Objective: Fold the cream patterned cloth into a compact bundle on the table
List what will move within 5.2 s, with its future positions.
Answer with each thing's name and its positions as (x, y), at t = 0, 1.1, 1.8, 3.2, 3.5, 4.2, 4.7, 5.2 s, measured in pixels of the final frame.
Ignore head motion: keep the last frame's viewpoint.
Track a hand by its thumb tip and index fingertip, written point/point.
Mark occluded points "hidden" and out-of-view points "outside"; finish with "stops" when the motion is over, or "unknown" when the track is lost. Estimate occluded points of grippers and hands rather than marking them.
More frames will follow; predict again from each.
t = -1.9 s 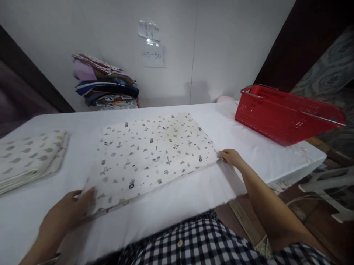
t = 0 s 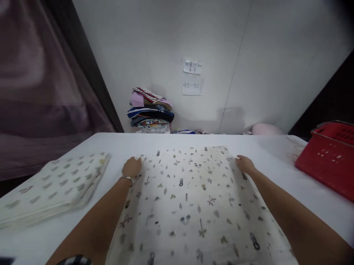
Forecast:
cream cloth with small mixed motifs: (191, 190) (196, 182) (192, 186) (187, 193) (186, 192) (184, 192) (183, 192) (186, 191)
left hand: (140, 159)/(135, 161) (155, 144)/(151, 145) (130, 192)/(128, 184) (122, 208)/(128, 198) (125, 203)/(126, 206) (118, 206)/(120, 209) (122, 204)/(124, 208) (124, 205)/(121, 207)
right hand: (236, 158)/(236, 157) (229, 143)/(231, 144) (217, 190)/(214, 182) (131, 196)/(130, 201) (132, 196)/(130, 200) (128, 199)/(126, 202) unknown

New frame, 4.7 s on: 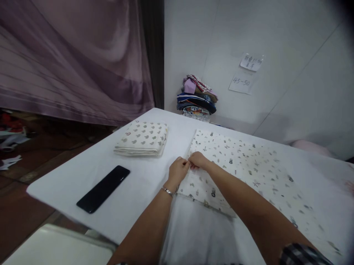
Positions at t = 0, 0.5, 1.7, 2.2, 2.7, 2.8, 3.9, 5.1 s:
cream cloth with small mixed motifs: (241, 169) (242, 170) (241, 169) (241, 169) (242, 169) (241, 168) (237, 171) (226, 167)
left hand: (187, 161)/(187, 165) (186, 163)/(182, 164) (187, 162)/(188, 156) (182, 161)/(182, 157) (185, 164)/(185, 164) (185, 163)/(185, 163) (185, 164)/(185, 158) (184, 164)/(186, 163)

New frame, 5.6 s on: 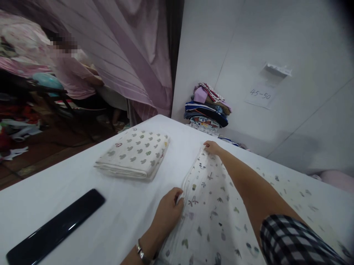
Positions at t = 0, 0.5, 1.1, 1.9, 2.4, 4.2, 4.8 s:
cream cloth with small mixed motifs: (239, 210) (248, 214) (256, 219) (247, 212) (257, 218) (279, 248) (255, 225)
left hand: (181, 199)/(183, 196) (181, 199)/(184, 194) (186, 202)/(188, 191) (186, 200)/(185, 201) (181, 198)/(179, 204) (185, 241)/(175, 212) outside
right hand: (206, 149)/(203, 147) (219, 151)/(216, 149) (225, 150)/(222, 146) (204, 148)/(204, 144) (209, 200)/(205, 187) outside outside

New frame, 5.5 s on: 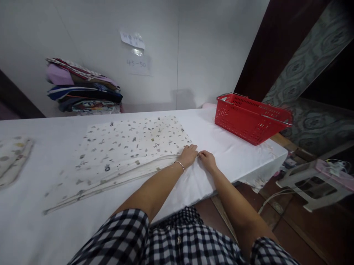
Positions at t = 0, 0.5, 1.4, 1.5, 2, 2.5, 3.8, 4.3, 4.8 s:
cream cloth with small mixed motifs: (129, 146) (130, 146) (130, 146) (130, 147) (130, 146) (133, 147) (138, 146) (140, 146) (142, 148)
left hand: (197, 154)/(196, 156) (198, 156)/(199, 157) (195, 156)/(197, 156) (189, 158)/(191, 156) (169, 161)/(171, 165) (170, 164)/(175, 165) (174, 168)/(175, 170) (128, 175)/(130, 177) (70, 195)/(63, 209)

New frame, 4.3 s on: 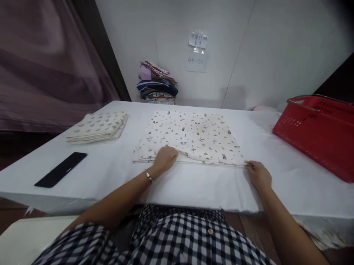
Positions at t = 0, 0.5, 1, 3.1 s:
cream cloth with small mixed motifs: (189, 134) (190, 136) (189, 136) (196, 141)
left hand: (177, 155)/(178, 157) (143, 154)/(138, 161) (139, 155)/(135, 160) (157, 172)/(151, 164)
right hand: (250, 166)/(248, 163) (250, 167)/(248, 164) (250, 167)/(248, 164) (261, 157)/(264, 160)

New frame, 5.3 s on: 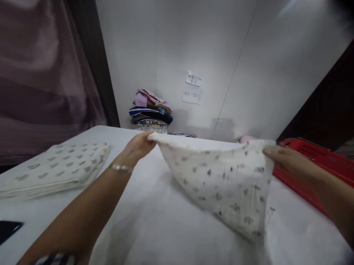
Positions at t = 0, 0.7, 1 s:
cream cloth with small mixed motifs: (221, 180) (208, 122) (185, 175)
left hand: (154, 131)/(157, 130) (148, 86)/(151, 87) (137, 210)/(129, 216)

